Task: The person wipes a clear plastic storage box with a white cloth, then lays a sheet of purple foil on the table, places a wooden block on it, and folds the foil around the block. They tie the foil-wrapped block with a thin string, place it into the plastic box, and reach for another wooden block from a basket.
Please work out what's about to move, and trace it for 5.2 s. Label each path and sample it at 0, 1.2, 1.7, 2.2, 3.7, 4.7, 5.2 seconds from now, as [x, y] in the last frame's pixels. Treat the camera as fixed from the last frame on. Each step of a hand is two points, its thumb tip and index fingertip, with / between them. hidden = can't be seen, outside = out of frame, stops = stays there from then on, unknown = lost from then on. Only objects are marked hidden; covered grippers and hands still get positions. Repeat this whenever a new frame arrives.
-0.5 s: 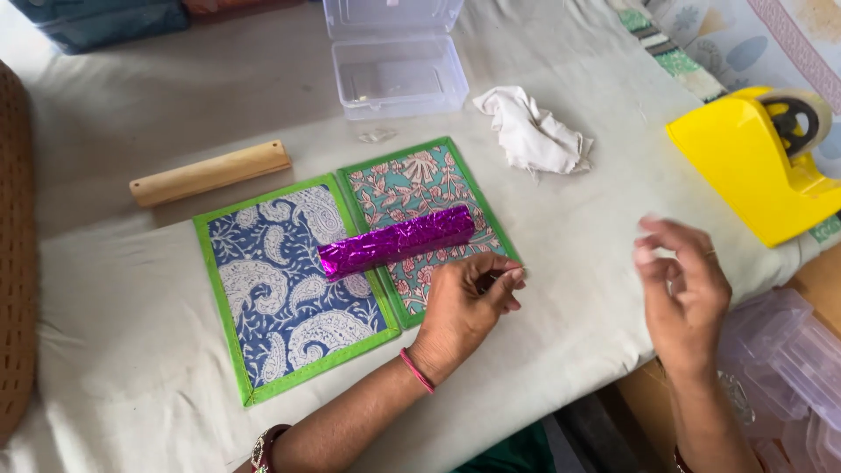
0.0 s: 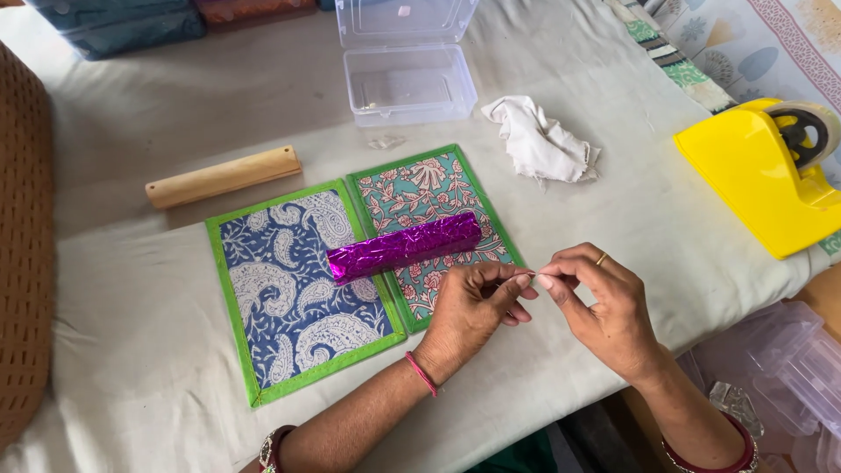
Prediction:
purple foil-wrapped block: [405, 247] [405, 247] [405, 247] [405, 247] [381, 229] [404, 53] [392, 60]
left hand: [525, 278]/[530, 279] [513, 275]/[524, 268] [525, 280]/[532, 278] [426, 223]/[427, 216] [254, 201]/[296, 194] [360, 127]/[336, 88] [367, 135]/[349, 92]
right hand: [545, 283]/[549, 271] [708, 297]/[708, 293] [670, 392]/[664, 347] [558, 249]/[553, 243] [396, 249]/[364, 196] [416, 81]/[398, 26] [398, 87]/[384, 44]

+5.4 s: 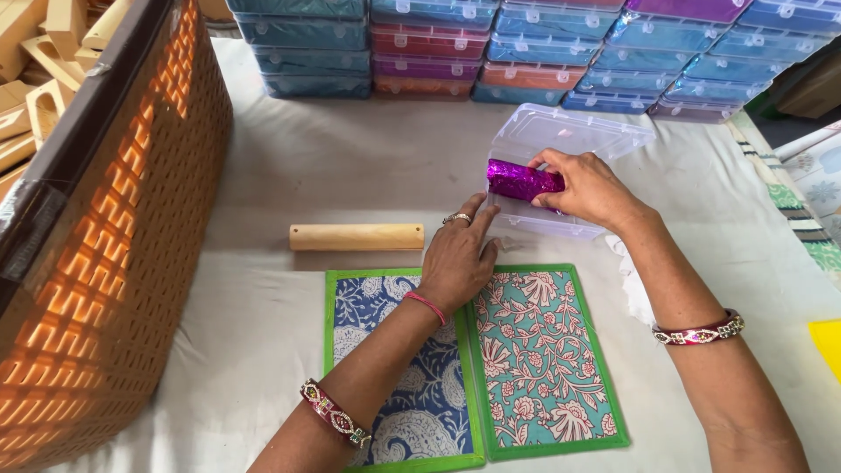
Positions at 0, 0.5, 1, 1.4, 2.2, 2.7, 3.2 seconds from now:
left hand: [495, 243]/[493, 206] [493, 241]/[494, 210] [500, 220]/[490, 180] [514, 199]/[500, 174] [495, 190]/[492, 164] stops
right hand: [535, 206]/[533, 166] [531, 203]/[531, 166] [573, 202]/[575, 163] [604, 200]/[605, 185] [594, 202]/[603, 187] stops

